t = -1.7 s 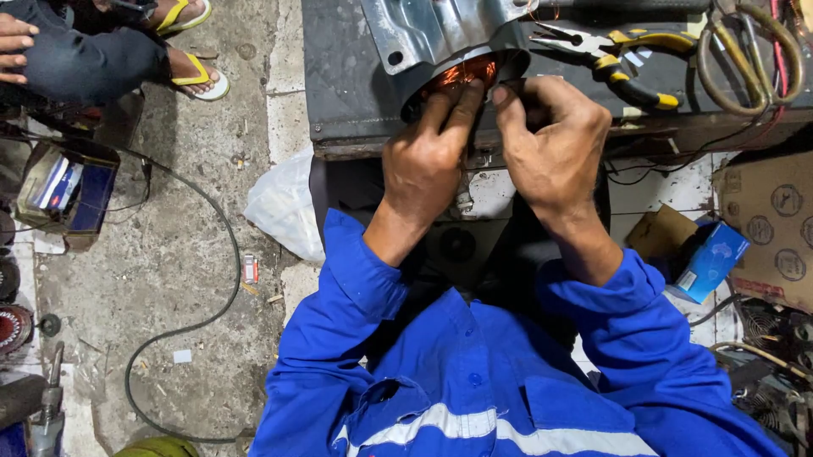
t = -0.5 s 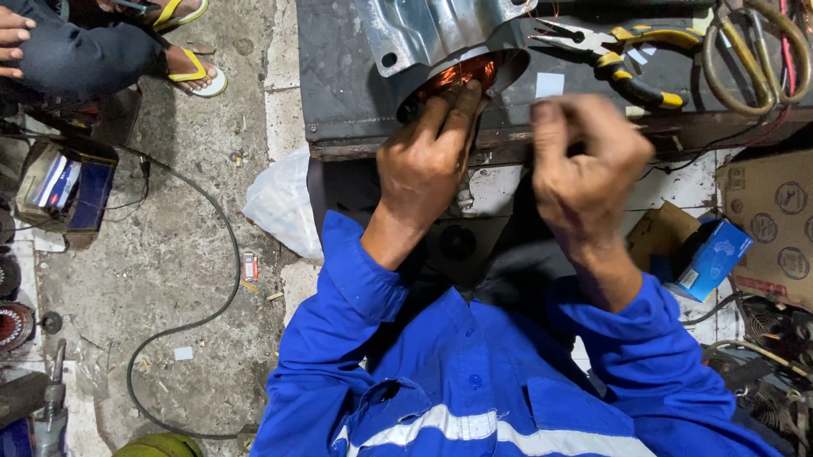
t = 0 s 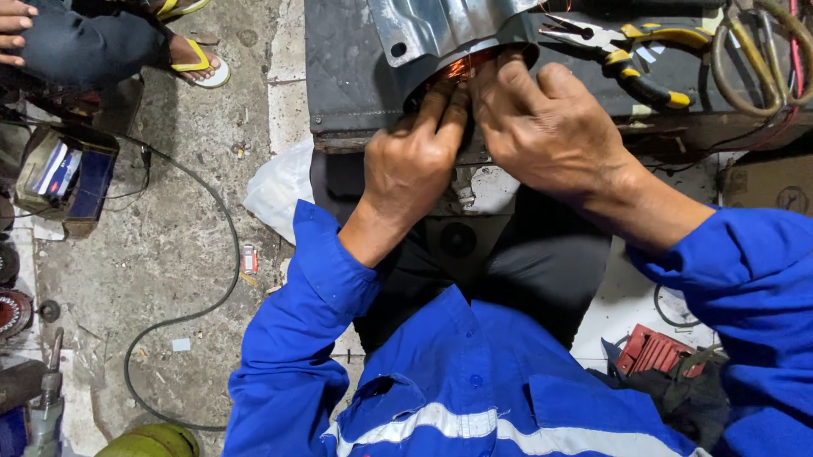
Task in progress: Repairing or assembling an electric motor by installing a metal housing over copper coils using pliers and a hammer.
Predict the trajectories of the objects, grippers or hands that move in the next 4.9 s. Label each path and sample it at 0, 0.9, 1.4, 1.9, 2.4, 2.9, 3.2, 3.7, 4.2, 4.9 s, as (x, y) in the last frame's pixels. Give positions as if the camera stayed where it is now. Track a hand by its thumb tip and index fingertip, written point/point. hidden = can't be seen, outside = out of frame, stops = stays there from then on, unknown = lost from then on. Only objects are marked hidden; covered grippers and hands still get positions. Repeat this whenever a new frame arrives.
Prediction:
metal motor housing with copper coils: (453, 38) (456, 23) (455, 23) (453, 24) (458, 21) stops
left hand: (445, 109)/(462, 88) (454, 99)/(463, 95) (451, 105)/(462, 102) (454, 103)/(462, 102) (456, 106)/(463, 103) (455, 105)/(461, 113) (454, 107)/(465, 105) (416, 133)/(402, 117) (459, 81)/outside (457, 76)/outside
right hand: (489, 93)/(487, 83) (492, 95)/(470, 69) (491, 95)/(472, 76) (484, 93)/(468, 68) (485, 93)/(472, 73) (487, 91)/(472, 77) (486, 88)/(473, 76) (483, 86)/(479, 83) (477, 111)/(472, 103) (479, 88)/(471, 101)

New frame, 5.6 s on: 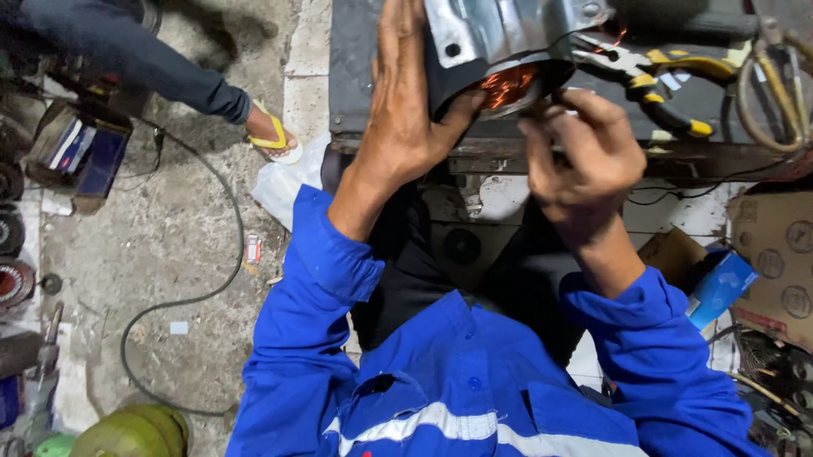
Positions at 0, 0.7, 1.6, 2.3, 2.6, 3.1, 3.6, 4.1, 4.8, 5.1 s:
metal motor housing with copper coils: (502, 44) (491, 53) (481, 39) stops
left hand: (479, 90)/outside (475, 107)/outside (421, 133)/(419, 141) (444, 143)/(447, 136) (450, 144)/(451, 131) (437, 140)/(448, 137) (446, 143)/(447, 129) (435, 137)/(452, 123) (449, 136)/(451, 122) (443, 129)/(445, 107)
right hand: (532, 113)/(550, 117) (432, 154)/(463, 145) (471, 200)/(469, 194) (481, 138)/(482, 151) (455, 145)/(459, 153) (455, 152)/(456, 160) (466, 133)/(471, 137) (453, 142)/(453, 148) (480, 158)/(476, 163) (544, 140)/(556, 120)

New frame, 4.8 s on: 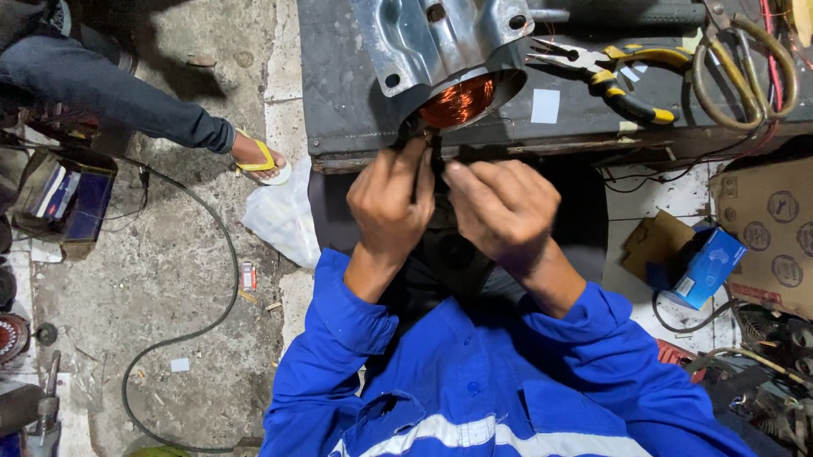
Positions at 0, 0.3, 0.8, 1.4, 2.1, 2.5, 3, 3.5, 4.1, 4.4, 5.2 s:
metal motor housing with copper coils: (442, 57) (442, 57) (442, 57) (446, 52) (467, 49) (468, 49) (480, 44) (474, 51) stops
small hammer with gray grip: (603, 15) (603, 15) (603, 15) (603, 15) (603, 15) (603, 15) (603, 15) (603, 15) (581, 10) (587, 14) (583, 141)
left hand: (425, 150)/(425, 137) (418, 144)/(417, 124) (425, 144)/(417, 134) (452, 115)/(346, 31) (444, 106)/(370, 3) (439, 108)/(372, 6) (447, 114)/outside (473, 112)/(377, 13) (475, 105)/(378, 14) stops
right hand: (456, 169)/(452, 173) (514, 145)/(523, 126) (521, 124)/(548, 81) (483, 100)/(530, 42) (527, 111)/(554, 77) (477, 118)/(470, 106) (478, 120)/(472, 117) (481, 124)/(478, 120) (583, 25)/(621, 23) (591, 24)/outside (623, 161)/(610, 128)

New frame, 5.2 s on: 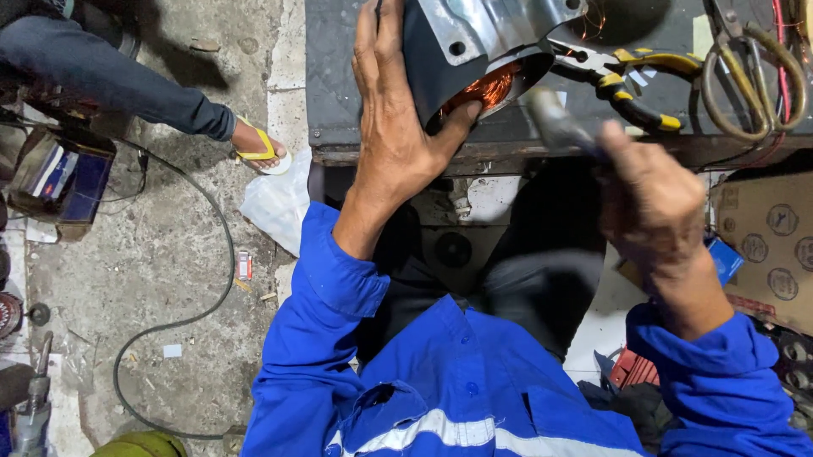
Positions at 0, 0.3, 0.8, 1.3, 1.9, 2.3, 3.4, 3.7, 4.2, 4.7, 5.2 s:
metal motor housing with copper coils: (483, 46) (483, 51) (488, 48) (487, 44) (483, 42) (485, 40) (480, 47) (484, 47) (477, 45) (475, 46) (465, 50)
small hammer with gray grip: (587, 142) (537, 137) (545, 116) (532, 113) (531, 173) (525, 118) (529, 129) (522, 130) (525, 134) (527, 156) (556, 154)
left hand: (478, 103)/(389, 3) (471, 102)/(394, 2) (471, 100)/outside (467, 105)/outside (468, 101)/(390, 4) (463, 102)/(393, 5) (463, 100)/(393, 8) (454, 106)/(392, 10) (460, 100)/(387, 7) (459, 102)/(387, 9) (489, 129)/(373, 18)
right hand: (626, 165)/(615, 130) (584, 155)/(551, 147) (590, 148)/(555, 142) (573, 141)/(545, 120) (567, 161)/(542, 147) (577, 152)/(543, 120) (563, 185)/(550, 135) (552, 182)/(533, 131) (556, 175)/(547, 130) (557, 177)/(550, 141) (561, 195)/(571, 156)

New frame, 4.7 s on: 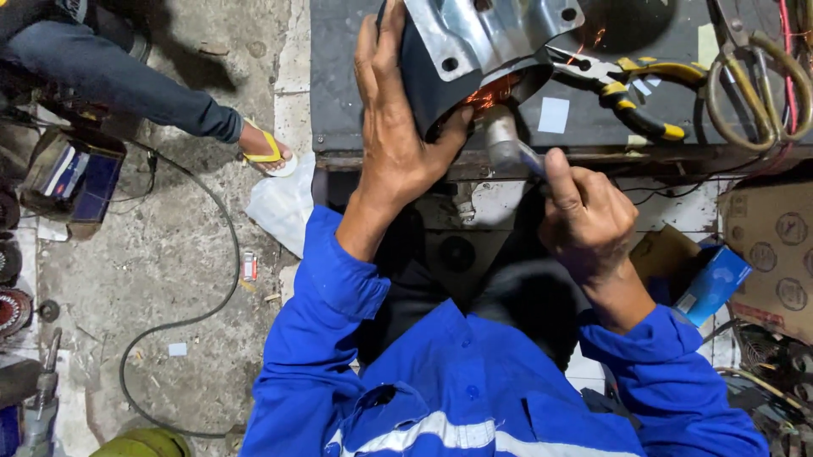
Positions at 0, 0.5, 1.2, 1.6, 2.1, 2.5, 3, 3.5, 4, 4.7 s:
small hammer with gray grip: (531, 163) (560, 161) (521, 173) (499, 164) (502, 161) (476, 161) (503, 153) (577, 174) (642, 62) (660, 86)
left hand: (464, 108)/(393, 16) (494, 135)/(378, 26) (475, 117)/(392, 28) (490, 129)/(395, 34) (495, 128)/(402, 31) (489, 119)/(397, 30) (484, 117)/(394, 36) (494, 133)/(398, 34) (463, 147)/(405, 30) (424, 133)/(402, 33)
right hand: (562, 184)/(555, 147) (565, 201)/(576, 163) (507, 205)/(524, 163) (498, 200)/(512, 158) (515, 196)/(529, 164) (489, 199)/(503, 156) (490, 193)/(504, 149) (548, 215)/(583, 169) (629, 113)/(643, 69) (463, 119)/(448, 122)

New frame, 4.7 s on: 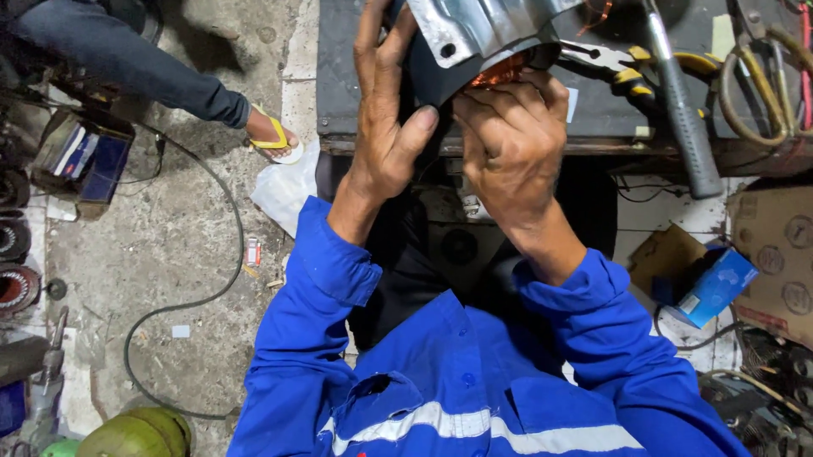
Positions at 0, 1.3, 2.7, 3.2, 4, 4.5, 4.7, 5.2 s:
metal motor housing with copper coils: (485, 43) (490, 36) (492, 37) (499, 36) (494, 34) (496, 33) (496, 28) (501, 22)
left hand: (427, 116)/(408, 14) (454, 84)/(423, 2) (483, 107)/outside (481, 100)/outside (478, 92)/outside (472, 98)/outside (470, 93)/outside (466, 81)/outside
right hand: (467, 105)/(452, 107) (481, 100)/(470, 88) (502, 115)/(529, 94) (486, 94)/(498, 90) (486, 89)/(493, 84) (484, 110)/(472, 100) (478, 109)/(471, 104) (483, 94)/(470, 95)

